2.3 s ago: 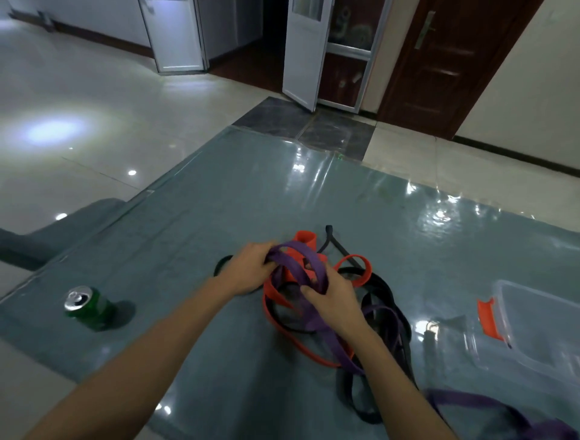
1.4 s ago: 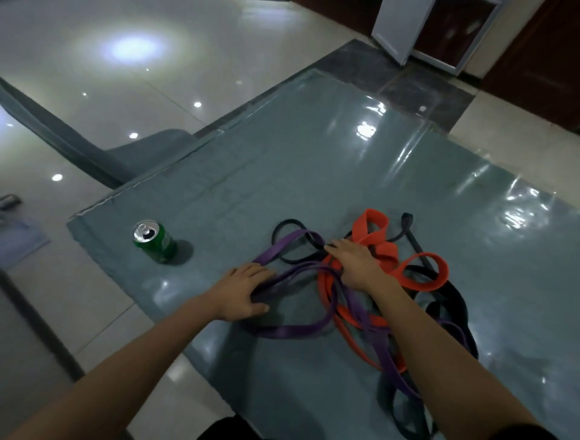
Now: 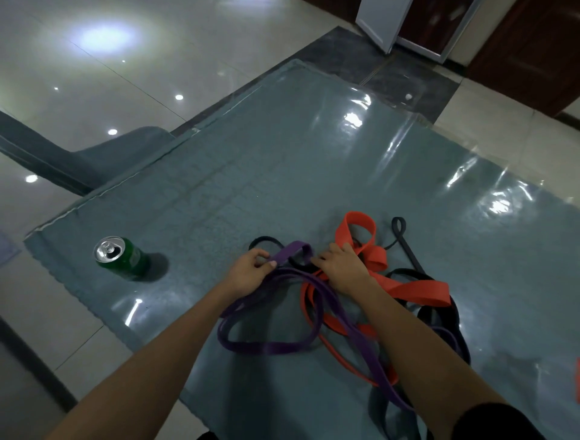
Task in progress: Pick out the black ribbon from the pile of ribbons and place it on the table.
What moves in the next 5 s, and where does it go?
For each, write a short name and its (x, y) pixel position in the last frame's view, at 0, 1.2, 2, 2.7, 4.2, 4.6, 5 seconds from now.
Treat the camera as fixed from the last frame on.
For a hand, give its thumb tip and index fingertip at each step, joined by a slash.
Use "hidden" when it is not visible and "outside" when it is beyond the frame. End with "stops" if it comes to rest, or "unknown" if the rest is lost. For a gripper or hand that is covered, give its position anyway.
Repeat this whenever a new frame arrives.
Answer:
purple ribbon: (290, 299) (366, 304) (334, 319) (313, 315) (359, 298) (410, 303) (424, 295)
red ribbon: (372, 272) (432, 318) (410, 324) (416, 319) (450, 338) (501, 352) outside
thin black ribbon: (410, 259) (424, 263) (394, 269) (407, 258) (425, 278) (473, 320) (475, 345)
wide black ribbon: (440, 331) (439, 421) (429, 422) (408, 425) (433, 434) outside outside
left hand: (276, 262)/(271, 257) (357, 281)/(352, 242) (277, 310)/(289, 279) (302, 318)/(293, 288) (337, 277)/(327, 274) (390, 262)/(374, 259) (392, 244)/(373, 249)
right hand: (327, 271)/(314, 253) (474, 297)/(448, 261) (470, 336)/(465, 315) (339, 308)/(350, 255) (462, 310)/(458, 287) (569, 356)/(557, 321) outside

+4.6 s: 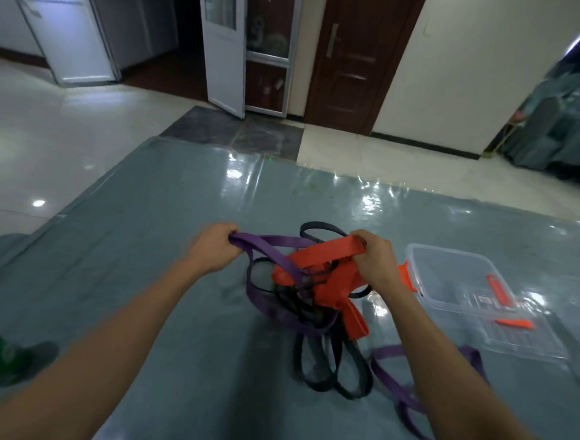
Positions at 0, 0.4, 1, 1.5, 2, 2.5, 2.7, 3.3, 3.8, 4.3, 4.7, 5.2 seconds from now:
purple ribbon: (270, 268) (266, 253) (240, 324) (225, 330) (231, 287) (225, 235) (206, 243) (129, 286) (180, 313) (326, 314) (457, 389) (460, 401)
red ribbon: (333, 272) (361, 265) (315, 348) (336, 335) (332, 328) (333, 334) (334, 333) (344, 339) stops
thin black ribbon: (317, 263) (312, 272) (307, 272) (312, 270) stops
wide black ribbon: (331, 349) (346, 356) (330, 337) (331, 323) stops
left hand: (246, 245)/(234, 248) (235, 229)/(222, 236) (217, 314)/(211, 317) (225, 343)/(217, 331) (235, 273)/(226, 272) (228, 229)/(218, 216) (209, 236)/(201, 222) (114, 291)/(102, 292) (163, 317)/(172, 313) (315, 320)/(325, 316) (449, 388)/(474, 388) (451, 401)/(473, 380)
right hand: (359, 254)/(348, 238) (385, 238)/(382, 220) (356, 326)/(342, 301) (263, 387)/(278, 349) (289, 343)/(282, 316) (303, 331)/(297, 317) (259, 310)/(280, 277) (211, 299)/(196, 293) (205, 339)/(189, 317) (360, 363)/(355, 343) (535, 438)/(517, 419) (542, 435)/(520, 405)

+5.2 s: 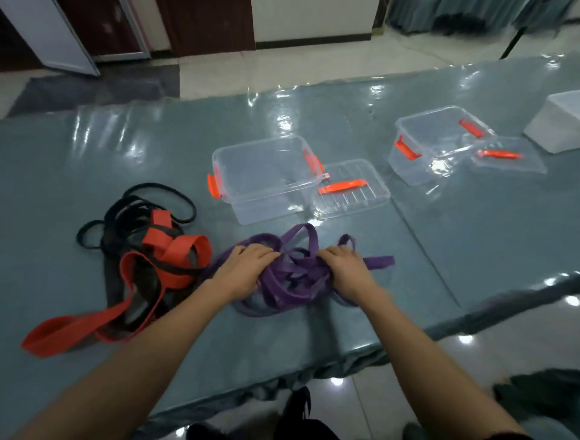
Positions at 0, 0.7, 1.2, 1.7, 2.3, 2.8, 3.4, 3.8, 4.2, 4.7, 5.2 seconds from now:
purple ribbon: (295, 272) (270, 275) (199, 269) stops
red ribbon: (150, 272) (150, 272) (150, 272) (139, 263) (103, 254) (107, 257) stops
thin black ribbon: (134, 216) (134, 216) (134, 216) (134, 216) (107, 214) (99, 185) (150, 171) (125, 173) (111, 178) (143, 157) (28, 137)
wide black ribbon: (136, 277) (136, 277) (136, 277) (128, 277) (134, 288) (154, 283) stops
left hand: (256, 278)/(278, 253) (224, 288)/(244, 257) (162, 291)/(141, 257) (162, 325)/(150, 276) (56, 266)/(69, 255) (47, 203)/(25, 168) (111, 200)/(109, 210) (50, 139)/(56, 141) (49, 167)/(61, 163) (83, 204)/(70, 221) outside
right hand: (332, 271)/(319, 255) (304, 271)/(285, 241) (194, 277)/(193, 247) (164, 262)/(157, 240) (94, 204)/(92, 210) (18, 138)/(9, 136) (118, 84)/(98, 74) (126, 137)/(132, 114) (81, 185)/(80, 182) (86, 108)/(66, 102) (62, 137)/(44, 136)

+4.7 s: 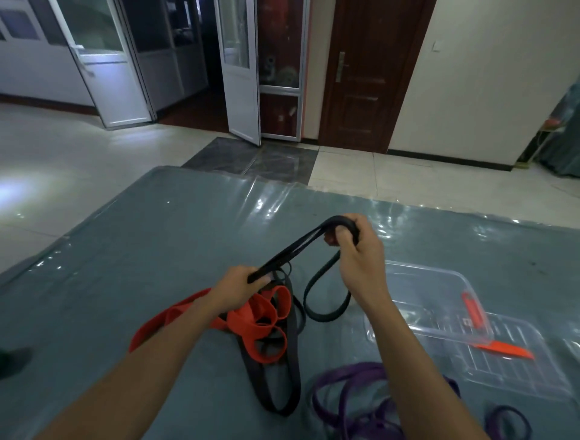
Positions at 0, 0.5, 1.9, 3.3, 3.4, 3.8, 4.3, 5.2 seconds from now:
red ribbon: (254, 322) (254, 322) (254, 322) (233, 345) (231, 348) (228, 335) stops
thin black ribbon: (317, 249) (253, 212) (181, 281) (287, 281) (291, 295) (313, 344) (328, 312) (339, 282)
wide black ribbon: (274, 367) (274, 367) (237, 322) (269, 309) (276, 314) (299, 309) (303, 315) (290, 315)
left hand: (267, 278)/(254, 289) (212, 210)/(200, 231) (106, 276)/(105, 280) (226, 280)/(222, 277) (231, 295)/(227, 292) (257, 322)/(258, 320) (273, 307)/(279, 293) (304, 315)/(299, 289)
right hand: (339, 229)/(330, 223) (299, 236)/(292, 235) (211, 275)/(202, 275) (288, 276)/(293, 282) (294, 300)/(299, 305) (323, 364)/(331, 375) (338, 309)/(338, 323) (348, 258)/(349, 265)

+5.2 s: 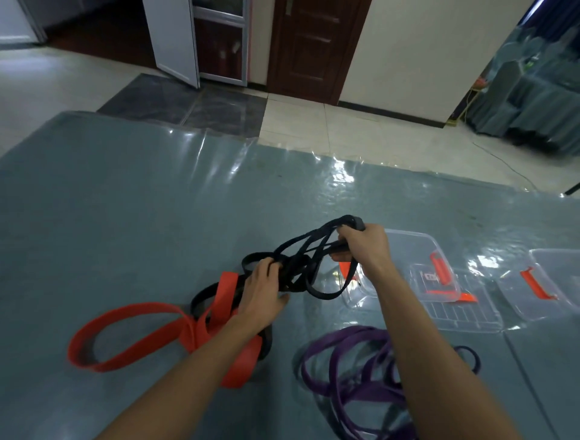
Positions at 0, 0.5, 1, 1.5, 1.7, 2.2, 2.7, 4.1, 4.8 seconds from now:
thin black ribbon: (319, 252) (327, 242) (325, 241) (315, 234) (300, 239) (288, 236) (314, 237) (289, 240) (288, 243)
wide black ribbon: (263, 286) (271, 284) (266, 284) (253, 280) (240, 274) (243, 296) (255, 294) (244, 283) (250, 298)
left hand: (288, 293)/(281, 266) (286, 291)/(274, 273) (281, 281)/(283, 264) (236, 274)/(239, 260) (189, 261)/(192, 243) (223, 314)/(247, 285) (270, 281)/(264, 264) (216, 266)/(213, 255) (226, 290)/(208, 281)
right hand: (339, 233)/(339, 239) (340, 221)/(343, 224) (338, 220)/(342, 220) (326, 219)/(330, 219) (311, 219)/(315, 218) (297, 220)/(300, 218) (327, 217)/(331, 217) (298, 221)/(302, 220) (302, 216)/(309, 215)

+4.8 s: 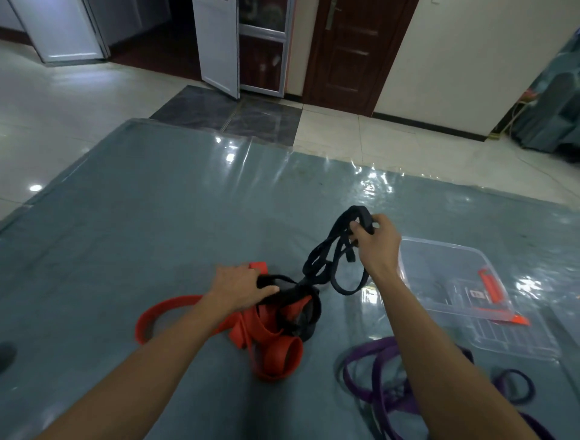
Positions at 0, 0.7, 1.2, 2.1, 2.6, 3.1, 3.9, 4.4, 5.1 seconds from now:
thin black ribbon: (340, 247) (356, 252) (353, 258) (469, 322) outside outside outside outside outside
wide black ribbon: (292, 299) (299, 296) (287, 289) (274, 274) stops
left hand: (276, 288)/(258, 279) (296, 289)/(292, 284) (273, 281)/(275, 266) (402, 300)/(398, 299) outside outside outside outside outside/(486, 411)
right hand: (355, 221)/(362, 221) (368, 232)/(374, 231) (365, 237)/(369, 238) (476, 325)/(482, 321) outside outside outside outside (530, 427)/(504, 406)

